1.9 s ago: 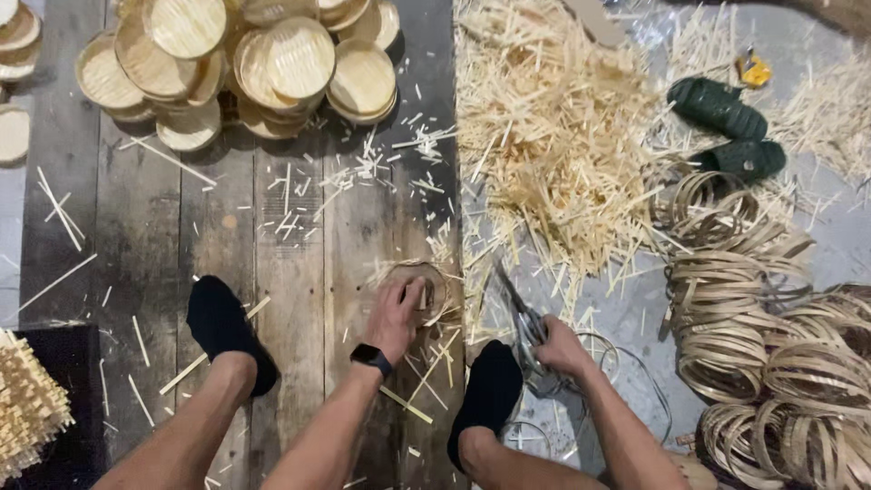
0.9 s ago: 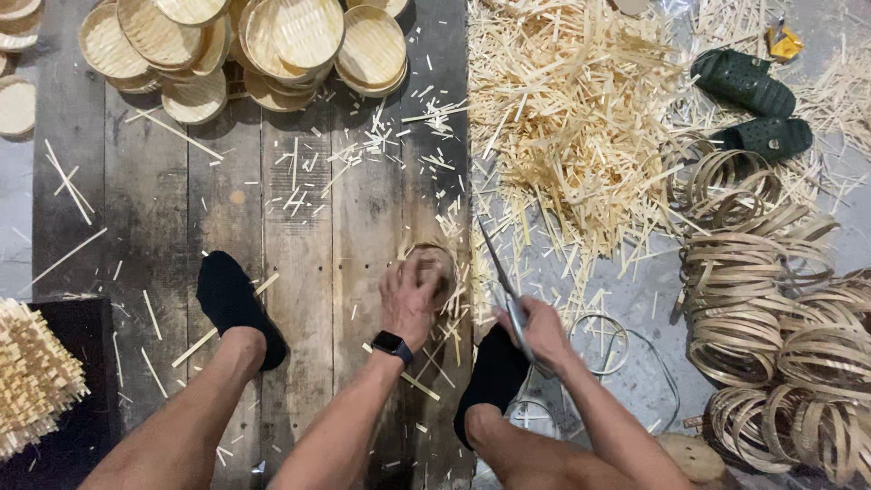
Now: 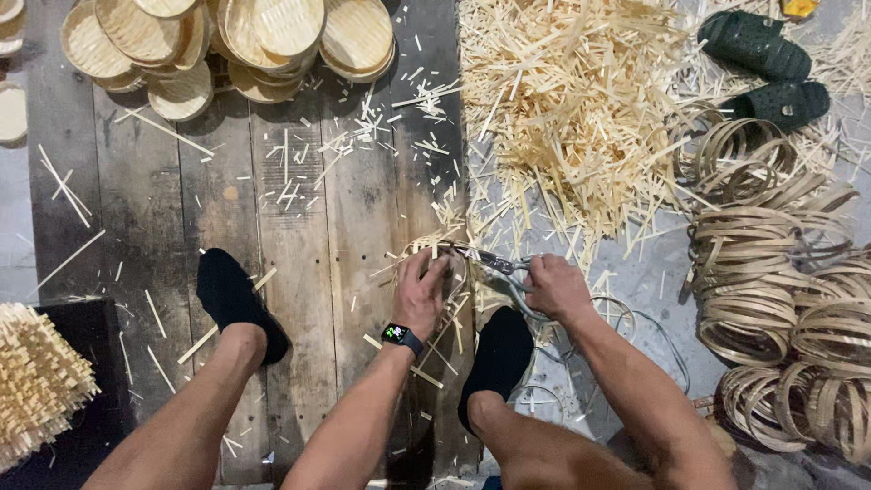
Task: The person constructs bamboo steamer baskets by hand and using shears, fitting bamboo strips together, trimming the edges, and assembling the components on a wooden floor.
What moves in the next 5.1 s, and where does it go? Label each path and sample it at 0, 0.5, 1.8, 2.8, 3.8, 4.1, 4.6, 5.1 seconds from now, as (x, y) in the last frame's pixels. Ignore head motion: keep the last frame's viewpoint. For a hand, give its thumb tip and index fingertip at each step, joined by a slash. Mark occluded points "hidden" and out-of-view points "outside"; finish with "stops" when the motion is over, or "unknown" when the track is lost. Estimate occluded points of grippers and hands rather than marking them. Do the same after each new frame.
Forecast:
metal shears: (501, 265) (495, 263) (500, 267) (491, 261) (486, 262) (495, 265) (533, 246) (553, 247)
small round bamboo basket: (430, 269) (435, 267) (433, 268) (431, 269) (434, 277) (436, 279) (439, 280) (445, 292)
round wooden mold with block handle: (433, 272) (435, 271) (435, 271) (432, 273) (435, 280) (437, 282) (433, 285) (439, 303)
left hand: (437, 280)/(445, 256) (450, 279)/(427, 257) (444, 284)/(444, 252) (438, 288)/(448, 257) (439, 294)/(451, 266) (430, 299)/(454, 275) (441, 288)/(431, 258) (431, 270)/(431, 266)
right hand: (520, 280)/(534, 268) (516, 281)/(530, 265) (520, 280)/(536, 270) (510, 278)/(533, 261) (509, 275)/(528, 264) (509, 285)/(533, 266) (532, 274)/(562, 270) (466, 280)/(467, 276)

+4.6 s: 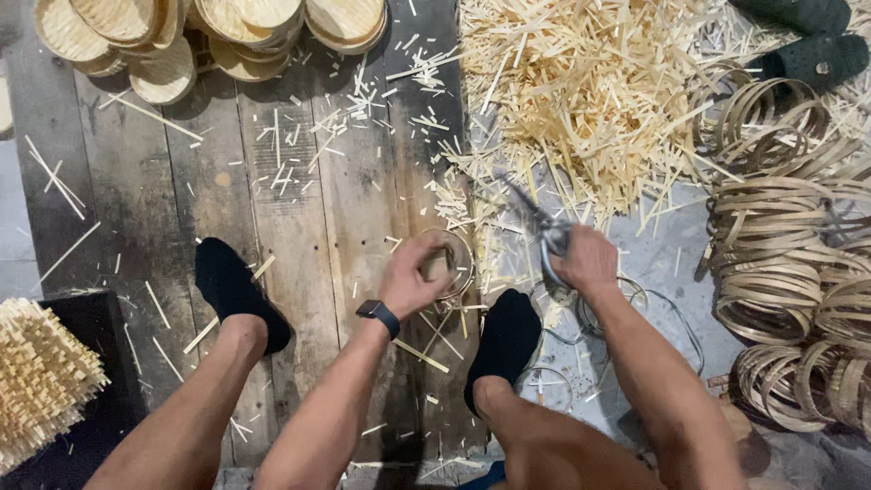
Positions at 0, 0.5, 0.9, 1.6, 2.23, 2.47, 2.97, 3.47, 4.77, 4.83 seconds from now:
metal shears: (540, 225) (561, 224) stops
small round bamboo basket: (442, 264) (449, 275) (441, 270) (438, 271) (405, 289) (284, 112) outside stops
round wooden mold with block handle: (438, 267) (447, 284) (439, 264) (455, 277) (465, 288) (467, 286) (435, 280) (418, 283) stops
stack of woven bamboo mats: (44, 378) (44, 378) (44, 378) (44, 378) (44, 378) (44, 378) (44, 378) (45, 366) (31, 301) (40, 275)
left hand: (445, 270)/(435, 240) (435, 252)/(435, 247) (407, 257)/(413, 253) (430, 269)/(428, 260) (403, 237)/(401, 246) (283, 174)/(305, 167) (427, 263)/(428, 260) outside (108, 308)/(76, 322) (113, 295)/(78, 310)
right hand: (540, 253)/(572, 248) (471, 261)/(472, 257) (471, 269)/(474, 273) (457, 286)/(470, 286) (491, 282)/(482, 292) (491, 280)/(483, 293) (474, 263)/(471, 272) (525, 269)/(520, 268) (545, 271)/(545, 276) (556, 261)/(563, 261)

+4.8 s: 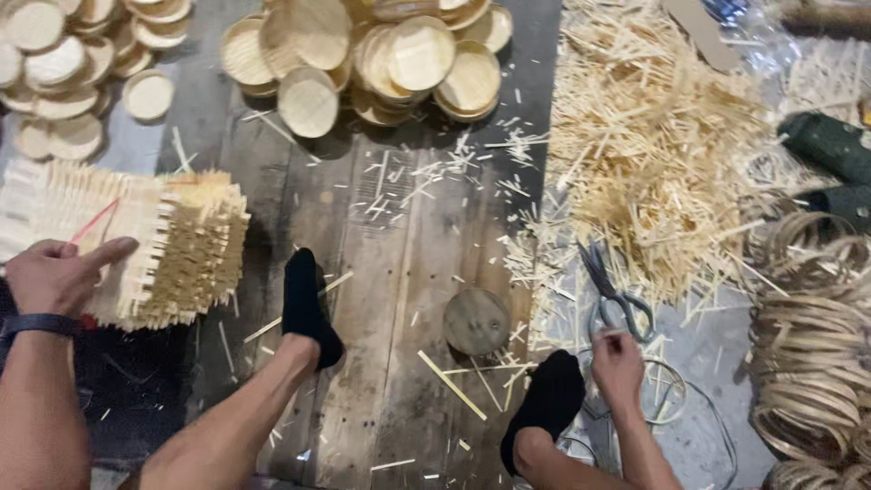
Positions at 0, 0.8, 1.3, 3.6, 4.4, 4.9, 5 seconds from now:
metal shears: (610, 295) (586, 317) (312, 243) (620, 339) stops
stack of woven bamboo mats: (125, 245) (233, 204) (233, 201) (213, 207) stops
square woven bamboo mat: hidden hidden hidden hidden (121, 105) (473, 294) (481, 310)
square woven bamboo mat: hidden hidden hidden hidden (122, 105) (479, 299) (486, 313)
red plastic tie string: (95, 220) (237, 198) (242, 200) (273, 135) stops
left hand: (189, 277)/(155, 283) (265, 233)/(231, 225) (276, 228)/(246, 221) (266, 135)/(262, 134) (118, 156)/(127, 154) (451, 338)/(460, 324) (468, 367)/(477, 344)
right hand: (593, 336)/(599, 337) (573, 347)/(589, 346) (320, 260)/(352, 277) unknown

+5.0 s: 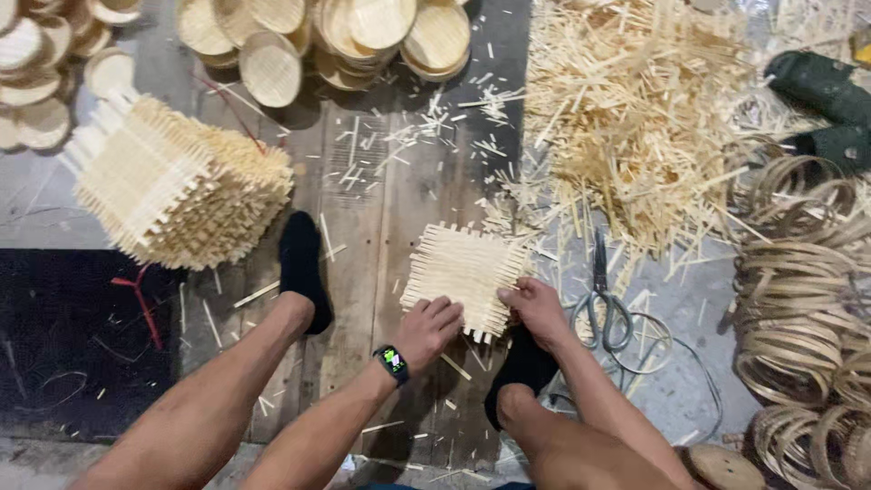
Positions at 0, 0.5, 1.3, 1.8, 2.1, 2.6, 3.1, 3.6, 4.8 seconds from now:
square woven bamboo mat: (465, 276) (458, 278) (448, 289) (446, 285) (449, 281) (450, 283) (450, 278) (439, 275) (460, 283)
square woven bamboo mat: (465, 276) (455, 275) (345, 195) stops
thin bamboo ring: (641, 343) (641, 343) (641, 343) (641, 343) (641, 343) (641, 343) (641, 343) (637, 340) (487, 280)
left hand: (453, 332)/(461, 309) (399, 263)/(387, 261) (420, 298)/(413, 288) (421, 293)/(410, 284) (421, 290)/(410, 278) (424, 291)/(411, 279) (442, 318)/(454, 290) (431, 312)/(442, 284) (462, 234)/(471, 236)
right hand: (509, 289)/(511, 292) (490, 291)/(492, 288) (481, 299)/(491, 291) (482, 291)/(493, 281) (481, 289)/(494, 279) (481, 292)/(494, 283) (478, 290)/(492, 281) (594, 320)/(602, 317) (511, 259)/(516, 236)

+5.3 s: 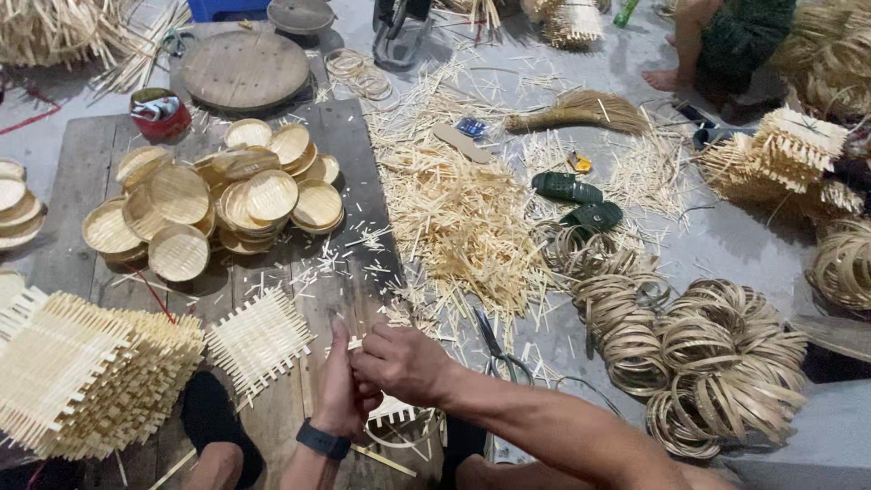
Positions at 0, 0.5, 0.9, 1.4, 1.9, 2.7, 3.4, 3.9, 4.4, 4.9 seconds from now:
square woven bamboo mat: (392, 406) (392, 406) (392, 406) (392, 406) (392, 406) (392, 406) (392, 406) (392, 406) (388, 380) (382, 389)
thin bamboo ring: (388, 402) (355, 336) (374, 383) (374, 381) (384, 381) (377, 380) (381, 381) stops
left hand: (333, 322)/(353, 368) (307, 324)/(325, 331) (360, 339)/(362, 356) (352, 337)/(349, 352) (348, 368)/(344, 363) (349, 385)/(342, 376) (355, 381)/(348, 376) (354, 386)/(349, 379) (375, 352)/(378, 351) (368, 359)/(364, 362)
right hand: (363, 373)/(369, 364) (399, 300)/(387, 322) (384, 327)/(414, 348) (392, 320)/(407, 344) (409, 362)/(414, 353) (402, 369)/(407, 361) (404, 368)/(409, 360) (397, 375)/(408, 373) (372, 409)/(377, 420) (381, 355)/(394, 367)

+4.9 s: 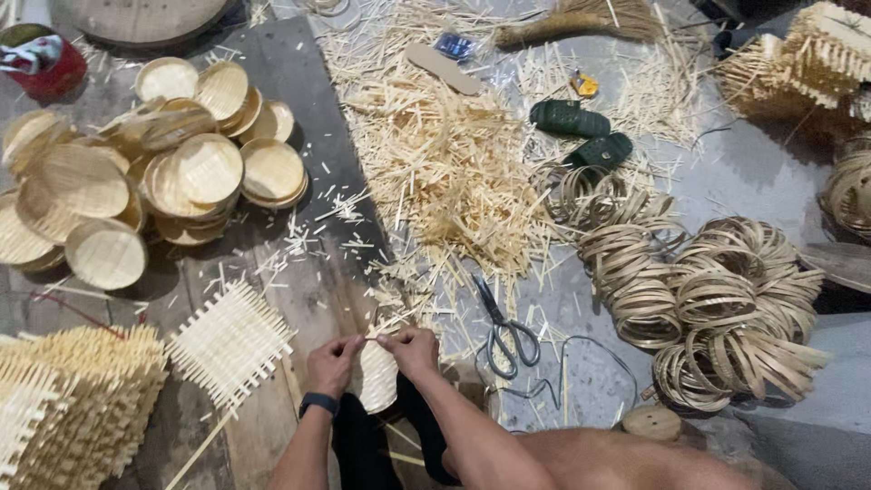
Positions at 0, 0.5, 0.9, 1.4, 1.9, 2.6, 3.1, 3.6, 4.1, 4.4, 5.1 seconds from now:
metal shears: (501, 331) (501, 331) (501, 331) (501, 331) (495, 320) (507, 339) (441, 332) (449, 330) (449, 329) (446, 331) (444, 339)
round wooden mold with block handle: hidden hidden hidden (379, 345) (368, 365) (380, 343) (387, 347) (385, 345) (380, 345) (384, 351) (383, 353)
square woven bamboo mat: (380, 370) (371, 380) (367, 377) (379, 348) (371, 369) (381, 342) (390, 345) (388, 343) (383, 341) (385, 347) (385, 349)
thin bamboo ring: (380, 373) (368, 378) (365, 375) (379, 345) (370, 365) (380, 343) (388, 344) (386, 344) (379, 343) (383, 348) (383, 350)
left hand: (361, 336)/(357, 337) (338, 349)/(324, 345) (335, 354)/(336, 368) (375, 337)/(360, 316) (389, 377)/(363, 355) (394, 363)/(393, 331) (400, 356)/(386, 329) (392, 363)/(388, 333) (395, 361)/(390, 337) (387, 365)/(393, 345) (390, 365)/(374, 338)
right hand: (374, 334)/(390, 344) (330, 343)/(344, 335) (329, 344)/(348, 340) (493, 289)/(498, 279) (487, 333)/(501, 306) (504, 363)/(517, 350) (467, 341)/(476, 324) (466, 336)/(475, 317) (452, 338)/(468, 318) (460, 339)/(467, 321) (462, 342)/(468, 322)

